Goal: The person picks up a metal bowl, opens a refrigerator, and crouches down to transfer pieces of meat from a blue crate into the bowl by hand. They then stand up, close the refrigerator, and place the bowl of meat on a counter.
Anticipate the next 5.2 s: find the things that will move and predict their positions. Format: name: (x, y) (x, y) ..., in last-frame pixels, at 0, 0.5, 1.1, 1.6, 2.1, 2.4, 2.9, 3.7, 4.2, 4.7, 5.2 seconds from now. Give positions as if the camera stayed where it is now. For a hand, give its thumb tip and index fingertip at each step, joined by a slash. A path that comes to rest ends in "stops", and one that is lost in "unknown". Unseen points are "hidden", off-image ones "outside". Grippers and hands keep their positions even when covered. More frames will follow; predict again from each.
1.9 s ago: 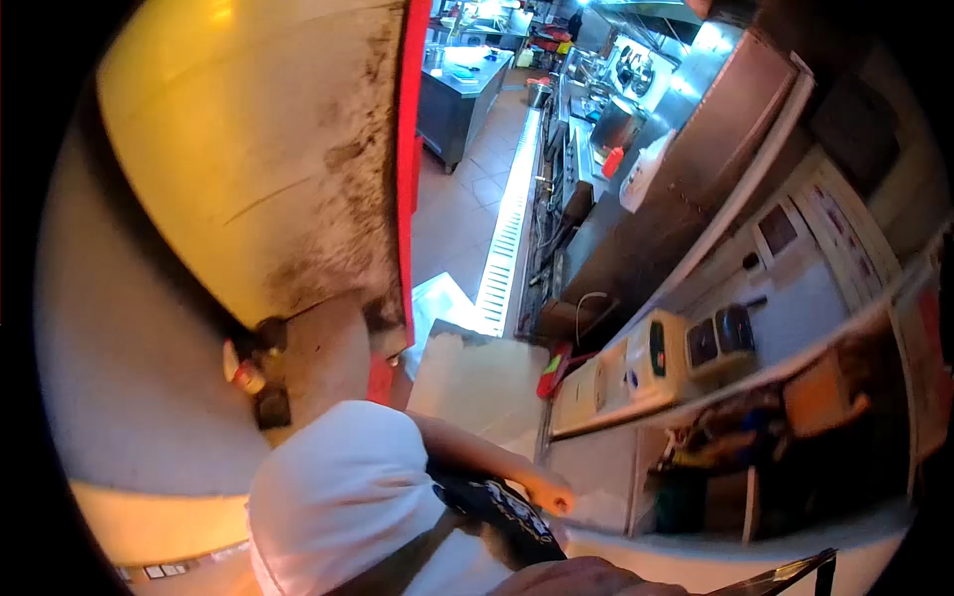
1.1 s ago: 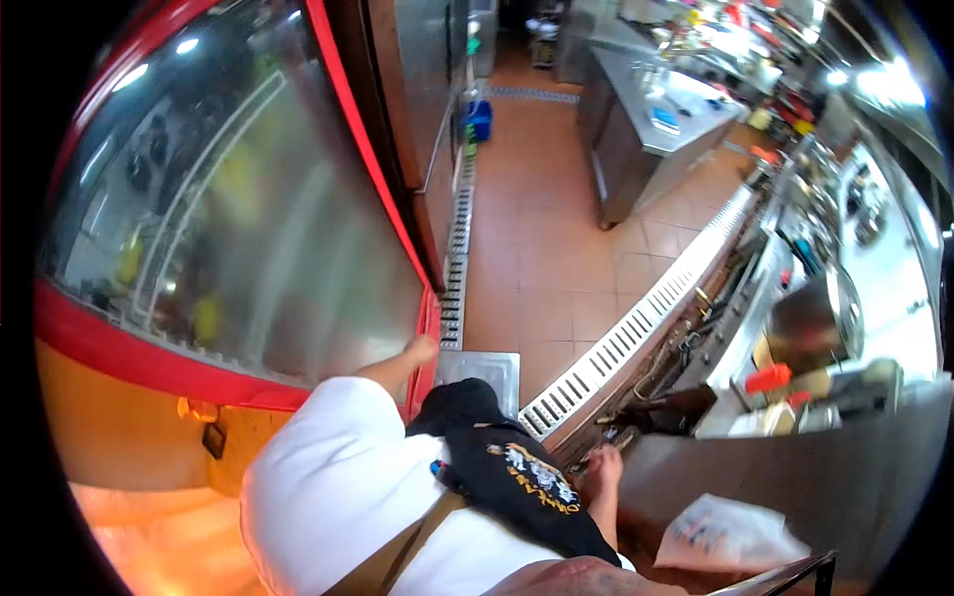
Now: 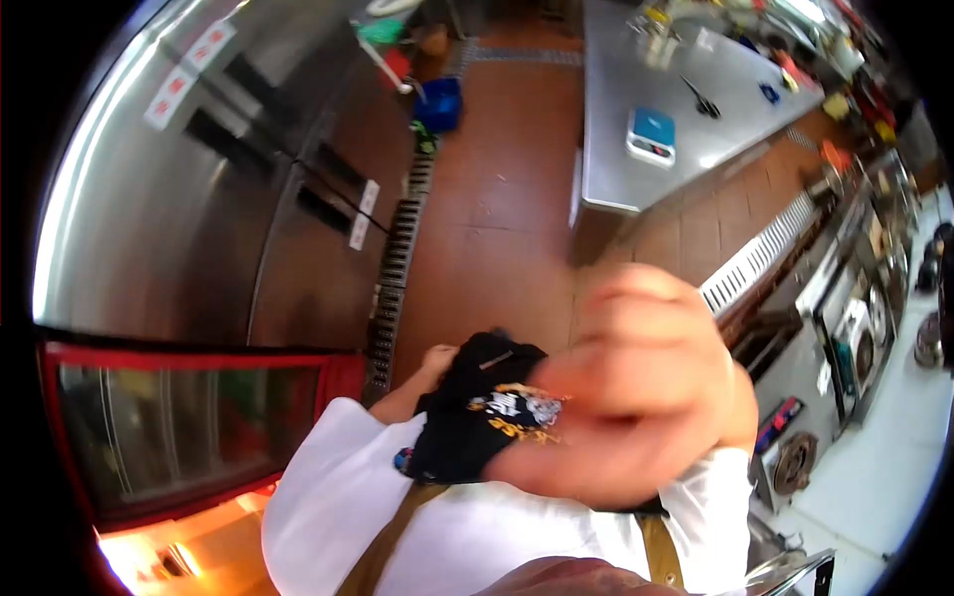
left hand: (457, 345)/(457, 348) (415, 363)/(417, 369) (511, 213)/(511, 222) (686, 242)/(681, 244) (789, 172)/(785, 173) (808, 167)/(805, 168) (823, 143)/(820, 145) (827, 118)/(825, 120) (821, 100)/(819, 102) (812, 91)/(811, 92) (830, 95)/(830, 96)
right hand: (546, 424)/(533, 420) (530, 121)/(518, 111) (657, 320)/(654, 320) (740, 291)/(736, 290) (797, 292)/(793, 294) (798, 267)/(797, 269) (854, 195)/(852, 195) (848, 118)/(843, 118) (860, 137)/(858, 138) (893, 176)/(893, 180) (892, 185)/(894, 189)

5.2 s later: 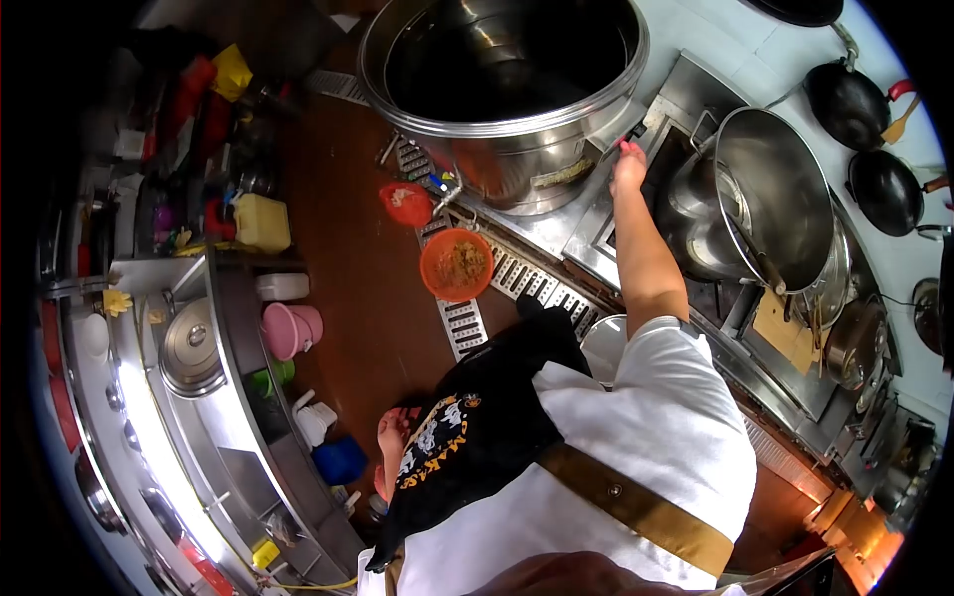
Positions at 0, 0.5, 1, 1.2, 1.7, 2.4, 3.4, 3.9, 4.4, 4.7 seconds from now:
large metal bowl: hidden hidden (154, 519) (154, 519) (154, 519) (159, 526) (158, 518) (154, 518) (135, 509) (129, 494)
small dark filled plastic bag: hidden hidden (279, 534) (279, 534) (279, 534) (279, 534) (281, 539) (285, 533) (267, 537) (236, 522)
left hand: (391, 409)/(397, 409) (388, 397)/(393, 397) (393, 408)/(396, 410) (408, 424)/(414, 428) (411, 438)/(423, 438) (395, 456)/(399, 449) (278, 535)/(285, 538) (282, 541)/(289, 546) (259, 547)/(263, 548) (227, 530)/(230, 529)
right hand: (632, 143)/(635, 135) (637, 134)/(640, 126) (614, 118)/(616, 109) (481, 141)/(480, 133) (375, 305)/(379, 307) (147, 511)/(145, 516) (152, 513)/(150, 514) (144, 517)/(141, 509) (119, 494)/(118, 495) (109, 470)/(107, 472)

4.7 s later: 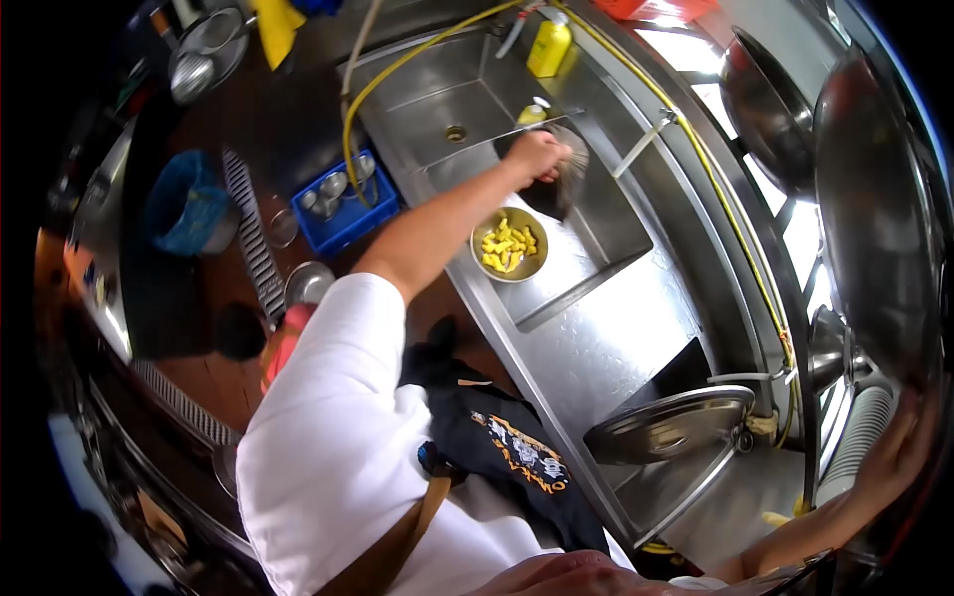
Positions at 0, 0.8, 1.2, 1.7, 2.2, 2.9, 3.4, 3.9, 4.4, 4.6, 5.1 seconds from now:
large metal bowl: (879, 223) (400, 421) (235, 455) (152, 379) (106, 298) (86, 238) (81, 205) (82, 175) (88, 147) (96, 135) (112, 120)
small dark filled plastic bag: (555, 171) (374, 435) (299, 475) (249, 499) (182, 454) (80, 304) (70, 267) (70, 230) (73, 196) (82, 181) (115, 119)
left hand: (570, 148)/(562, 152) (364, 433)/(362, 439) (258, 476)/(262, 478) (245, 513)/(250, 508) (178, 471)/(179, 469) (77, 318)/(77, 318) (64, 274)/(65, 274) (66, 234)/(67, 234) (69, 197)/(69, 198) (80, 178)/(81, 179) (114, 115)/(115, 116)
right hand: (913, 402)/(927, 373) (444, 524)/(435, 521) (242, 474)/(238, 477) (155, 383)/(153, 383) (103, 297)/(103, 292) (83, 242)/(83, 239) (79, 205)/(78, 204) (77, 181)/(77, 179) (83, 152)/(84, 151) (89, 142)/(91, 141) (103, 131)/(103, 131)

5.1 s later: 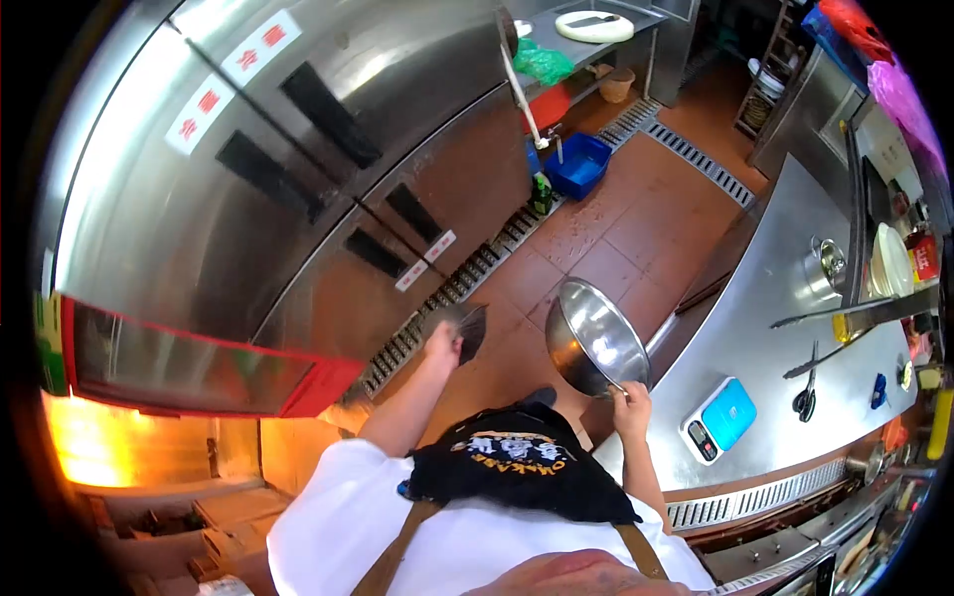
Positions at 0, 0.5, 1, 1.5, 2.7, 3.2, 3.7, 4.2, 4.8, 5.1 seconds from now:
large metal bowl: (596, 338) (645, 267) (647, 221) (624, 214) (574, 303) (503, 260) (479, 272) stops
small dark filled plastic bag: (462, 329) (595, 130) (558, 25) hidden hidden hidden hidden hidden hidden hidden
steel lower refrigerator door: (452, 179) (452, 179) (452, 179) (463, 173) (548, 195) (545, 175) stops
blue plastic crate: hidden hidden hidden hidden (452, 193) (452, 193) (452, 193) (452, 193) (478, 206) (483, 214)
broad red piece of meat: hidden hidden hidden hidden hidden hidden (455, 185) (455, 185) (455, 185) (473, 200)
left hand: (446, 317)/(449, 321) (578, 98)/(580, 104) (565, 26)/(574, 34) (419, 225)/(423, 208) (599, 249)/(606, 244) (435, 232)/(435, 218) (384, 221)/(384, 211) stops
right hand: (611, 391)/(615, 390) (654, 316)/(652, 322) (650, 255)/(650, 262) (651, 251)/(652, 256) (582, 323)/(594, 322) (522, 282)/(530, 283) (505, 286)/(505, 286) (473, 205)/(474, 208) (488, 210)/(492, 216) (481, 203)/(478, 200)

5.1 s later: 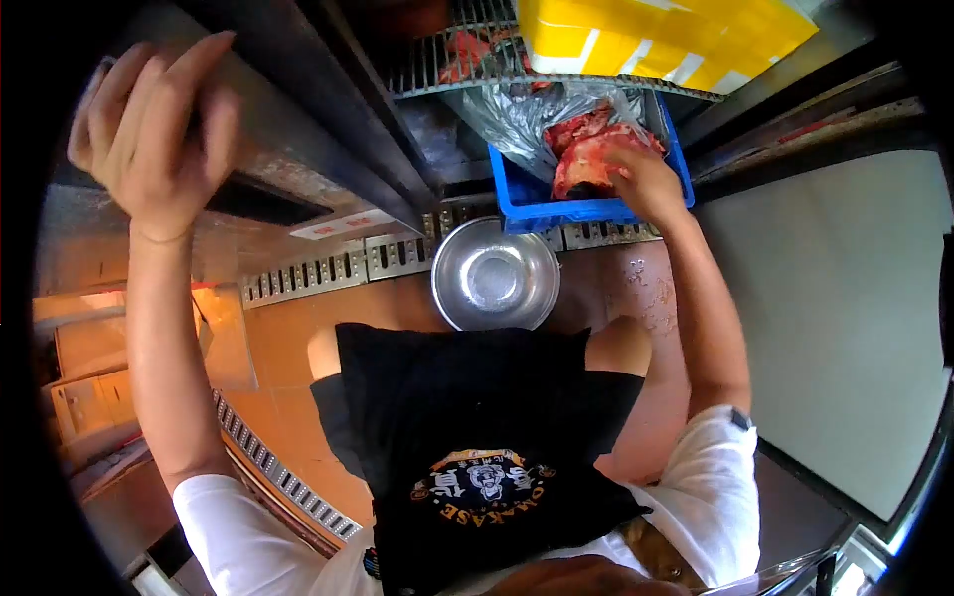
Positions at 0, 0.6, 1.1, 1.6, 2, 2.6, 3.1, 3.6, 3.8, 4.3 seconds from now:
broad red piece of meat: (599, 161) (584, 144) (641, 234) (507, 306) (500, 289) stops
long pale meaty bone: hidden hidden (538, 151) (538, 151) (554, 127) (581, 128) (575, 130) (649, 150) (638, 157) (633, 170)
left hand: (205, 72)/(224, 38) (218, 93)/(203, 67) (201, 97)/(213, 68) (196, 92)/(199, 54) (223, 78)/(207, 53) (205, 78)/(222, 44) (207, 74)/(221, 45) (202, 74)/(223, 46) (201, 76)/(220, 49) (222, 83)/(219, 60)
right hand: (606, 176)/(604, 162) (603, 150)/(595, 118) (707, 215)/(715, 203) (505, 270)/(509, 259) (536, 133)/(559, 118) (565, 121)/(581, 104) (556, 96)/(561, 99) (660, 141)/(649, 131) (652, 142)/(646, 141) (668, 171)/(650, 160)

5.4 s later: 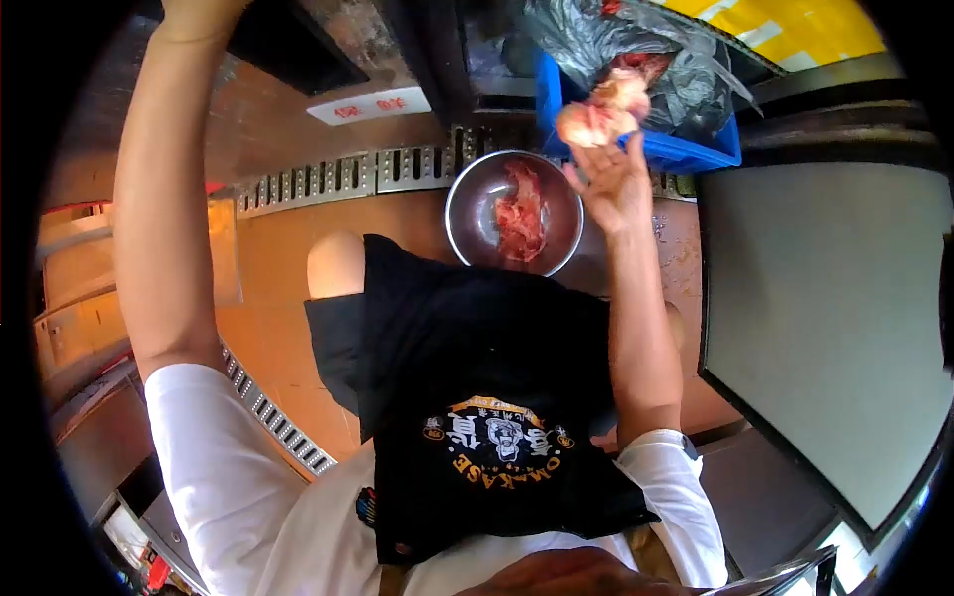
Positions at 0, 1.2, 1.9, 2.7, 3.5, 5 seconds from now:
long pale meaty bone: (608, 107) (554, 178) (488, 223) stops
gray plastic liner bag: (648, 67) (648, 67) (630, 58) (625, 56) (627, 54) (624, 69)
right hand: (636, 131)/(600, 123) (589, 245)/(581, 216) (610, 63)/(609, 61) (629, 32)/(626, 23) (663, 5)/outside (677, 82)/(670, 73)

